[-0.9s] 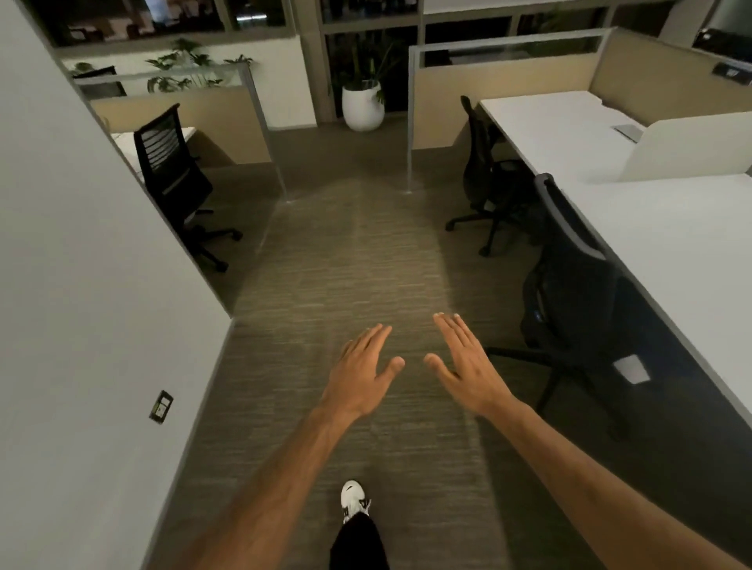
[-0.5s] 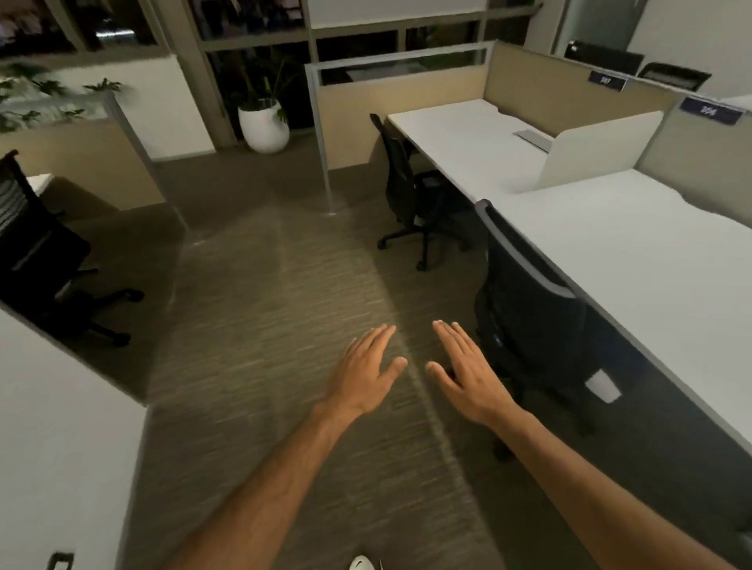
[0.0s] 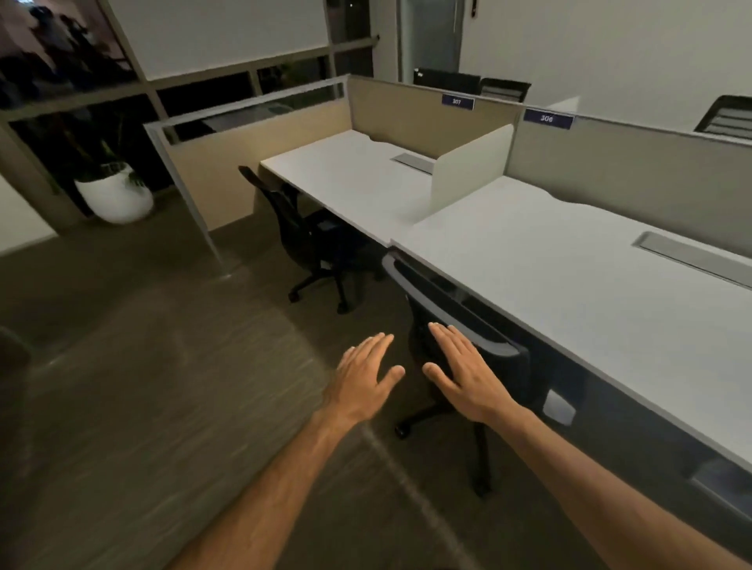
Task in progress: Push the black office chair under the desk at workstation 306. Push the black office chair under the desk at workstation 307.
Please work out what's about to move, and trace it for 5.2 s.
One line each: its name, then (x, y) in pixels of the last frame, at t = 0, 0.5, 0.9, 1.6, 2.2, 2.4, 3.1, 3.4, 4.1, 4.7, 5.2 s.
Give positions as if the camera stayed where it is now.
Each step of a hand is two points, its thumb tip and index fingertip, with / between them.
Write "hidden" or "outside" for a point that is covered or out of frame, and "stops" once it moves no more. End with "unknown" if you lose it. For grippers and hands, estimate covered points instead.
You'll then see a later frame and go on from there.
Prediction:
black office chair with gray trim: (458, 353) (458, 353) (458, 353) (465, 346) (472, 330) (475, 325) (478, 313) (480, 309) (467, 297) (467, 297) hidden
left hand: (400, 364)/(390, 331) (432, 297)/(432, 274) (433, 289)/(443, 269) (437, 283)/(445, 280) (457, 267)/(463, 265) (462, 263)/(467, 261) (470, 259)/(474, 255) (470, 256)/(474, 253) (365, 279)/(358, 262) (225, 248)/(213, 234) (167, 239)/(156, 230)
right hand: (424, 363)/(431, 322) (453, 307)/(467, 284) (459, 304)/(475, 286) (454, 302)/(479, 304) (478, 280)/(499, 287) (482, 276)/(502, 284) (494, 269)/(511, 279) (493, 268)/(510, 277) (419, 269)/(423, 250) (260, 236)/(257, 209) (194, 237)/(193, 215)

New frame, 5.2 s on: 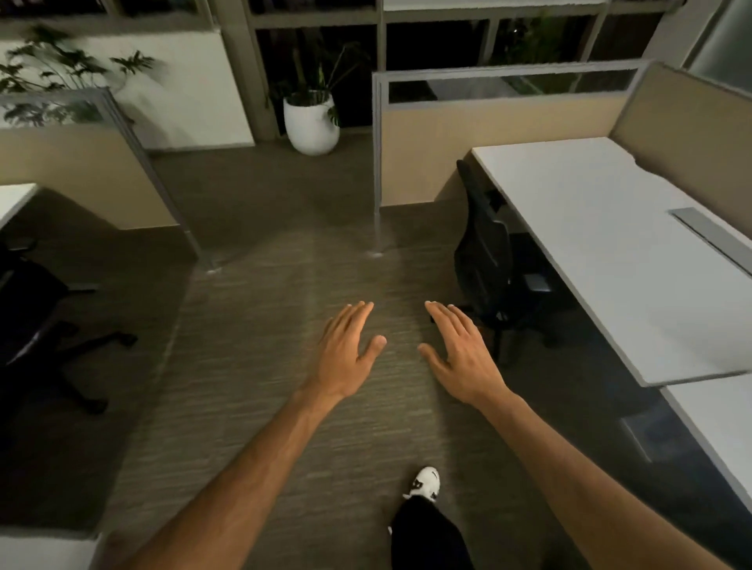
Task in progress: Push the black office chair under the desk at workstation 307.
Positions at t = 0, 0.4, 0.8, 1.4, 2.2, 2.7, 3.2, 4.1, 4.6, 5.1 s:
black mesh office chair: (496, 268) (496, 268) (496, 268) (496, 268) (496, 268) (496, 268) (490, 279) (499, 285) (505, 290) (509, 293)
left hand: (381, 334)/(369, 301) (355, 237)/(342, 217) (356, 196)/(347, 183) (402, 148)/(405, 140) (469, 165)/(480, 161) (462, 176)/(476, 177) (473, 175)/(478, 185) (495, 176)/(498, 187) (511, 179)/(513, 191) (511, 184)/(515, 192)
right hand: (420, 346)/(430, 302) (380, 252)/(388, 220) (379, 205)/(386, 183) (417, 155)/(433, 141) (480, 175)/(501, 170) (476, 193)/(488, 196) (485, 193)/(492, 210) (509, 190)/(514, 213) (529, 195)/(534, 216) (532, 200)/(538, 218)

